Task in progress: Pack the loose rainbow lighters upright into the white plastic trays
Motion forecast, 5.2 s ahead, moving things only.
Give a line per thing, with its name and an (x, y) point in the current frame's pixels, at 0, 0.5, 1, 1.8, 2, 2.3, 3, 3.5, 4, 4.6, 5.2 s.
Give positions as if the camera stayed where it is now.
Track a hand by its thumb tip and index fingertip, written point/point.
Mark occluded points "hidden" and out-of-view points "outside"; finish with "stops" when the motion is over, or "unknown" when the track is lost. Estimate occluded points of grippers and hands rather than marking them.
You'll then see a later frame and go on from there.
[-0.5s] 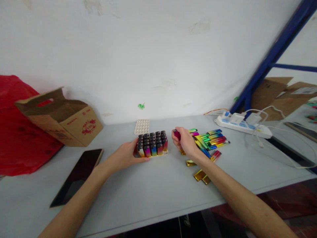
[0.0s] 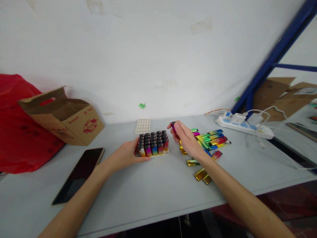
white tray full of lighters: hidden (154, 146) (153, 146) (156, 143) (158, 139) (164, 127) stops
white plastic slotted tray: (143, 126) (143, 126) (143, 126) (143, 126) (143, 126) (143, 126) (141, 144) (157, 151) (158, 151) (165, 154) (166, 153)
magenta-gold rainbow lighter: (175, 130) (170, 140) (165, 147) (172, 142) (172, 142) hidden hidden hidden hidden hidden hidden
green-gold rainbow lighter: hidden hidden hidden hidden hidden hidden (184, 132) (183, 122) (180, 128) (178, 134) (176, 135)
right hand: (172, 121)/(167, 131) (162, 138)/(168, 137) (161, 147)/(168, 144) (170, 129)/(180, 136) (177, 126)/(178, 127) (177, 137)/(177, 135) (187, 131)/(182, 132) (181, 121)/(177, 121) (173, 121)/(179, 132) (171, 122)/(179, 139) (169, 123)/(176, 139)

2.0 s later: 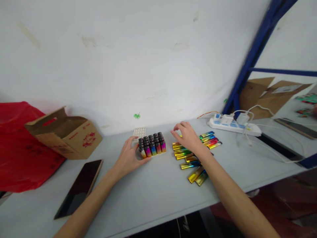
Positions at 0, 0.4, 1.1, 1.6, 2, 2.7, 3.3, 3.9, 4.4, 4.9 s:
white tray full of lighters: (152, 146) (158, 134) stops
white plastic slotted tray: (140, 133) (140, 133) (138, 153) (154, 158) (155, 158) (161, 160) (162, 159) (162, 160) (160, 159) (161, 162)
green-gold rainbow lighter: hidden hidden (180, 137) (177, 128) (171, 134) (169, 140) (167, 141) (157, 148) (152, 149) (151, 151)
left hand: (149, 157)/(143, 145) (155, 144)/(149, 134) (135, 164)/(134, 159) (144, 166)/(151, 147) (152, 166)/(149, 151) (152, 171)/(150, 154) (154, 171)/(152, 155) stops
right hand: (170, 132)/(172, 133) (172, 143)/(173, 141) (182, 136)/(177, 137) (174, 127)/(171, 127) (164, 128)/(172, 137) (164, 129)/(172, 145) (162, 131)/(170, 145) (152, 145)/(156, 145) (151, 149)/(153, 148) (150, 153)/(149, 151)

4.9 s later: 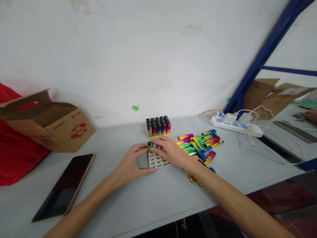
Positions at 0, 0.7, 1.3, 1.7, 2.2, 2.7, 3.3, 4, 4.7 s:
white plastic slotted tray: (160, 159) (159, 152) (159, 152) (159, 152) (157, 153) (155, 154) (157, 157) (160, 152) (161, 152)
magenta-gold rainbow lighter: (186, 137) (183, 134) (176, 127) (163, 133) (164, 143) (154, 145) (153, 149) (147, 146) (147, 146)
pink-gold rainbow lighter: (184, 141) (184, 141) (184, 141) (184, 141) (184, 141) (184, 141) (184, 141) (179, 143) (166, 129)
left hand: (154, 169)/(152, 150) (151, 163)/(149, 148) (153, 163)/(149, 148) (153, 164)/(149, 148) (152, 164)/(149, 148) (153, 164)/(149, 149) (158, 168)/(154, 151) (153, 163)/(148, 149) (154, 164)/(150, 149)
right hand: (149, 149)/(148, 147) (183, 134)/(180, 134) (168, 123)/(174, 130) (156, 129)/(166, 140) (157, 145)/(164, 150) (149, 143)/(158, 150) (147, 151)/(153, 152) (182, 142)/(181, 142) (167, 127)/(167, 129)

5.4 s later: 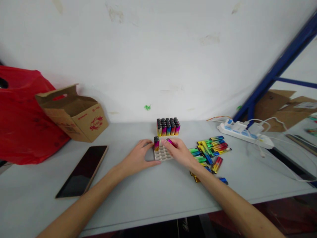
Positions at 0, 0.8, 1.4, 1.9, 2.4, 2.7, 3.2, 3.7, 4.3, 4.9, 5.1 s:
pink-gold rainbow lighter: (171, 143) (166, 146) (158, 147) (156, 147) (156, 147) (156, 147) (156, 147) (156, 147) (156, 147) hidden hidden
blue-gold rainbow lighter: hidden hidden hidden hidden hidden (205, 140) (180, 127) (173, 135) (165, 142) (157, 150) (157, 149)
right hand: (157, 139)/(170, 150) (156, 143)/(167, 151) (153, 152)/(157, 150) (202, 139)/(201, 141) (202, 153)/(206, 156) (199, 137)/(203, 140) (179, 116)/(178, 121) (163, 131)/(171, 143) (158, 142)/(165, 148) (152, 155)/(158, 152) (160, 145)/(165, 147)

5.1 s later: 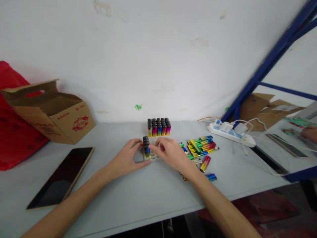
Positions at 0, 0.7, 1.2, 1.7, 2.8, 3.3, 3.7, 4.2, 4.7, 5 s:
green-gold rainbow lighter: hidden (193, 136) (163, 134) (163, 137) (158, 140) (147, 155) (146, 155) (143, 155) stops
green-gold rainbow lighter: hidden hidden hidden hidden hidden hidden hidden hidden (192, 141) (183, 132)
right hand: (150, 147)/(155, 148) (189, 136)/(194, 137) (163, 120)/(167, 131) (155, 130)/(162, 144) (151, 138)/(151, 143) (144, 155)/(151, 155) (143, 158)/(149, 156) (164, 135)/(170, 143) (193, 143)/(190, 142) (181, 133)/(180, 133)

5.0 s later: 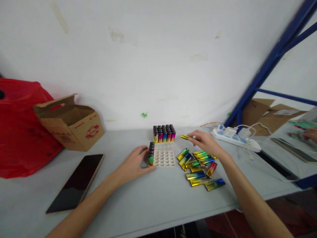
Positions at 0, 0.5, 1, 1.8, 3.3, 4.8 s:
green-gold rainbow lighter: (187, 138) (168, 143) (168, 148) (170, 149) (156, 148) (156, 148)
green-gold rainbow lighter: (183, 155) (183, 155) (183, 155) (183, 155) (183, 154) (167, 149)
right hand: (186, 139)/(185, 139) (166, 132)/(166, 141) (155, 143)/(166, 156) (161, 148)/(166, 155) (186, 150)/(181, 149) (158, 148)/(165, 155)

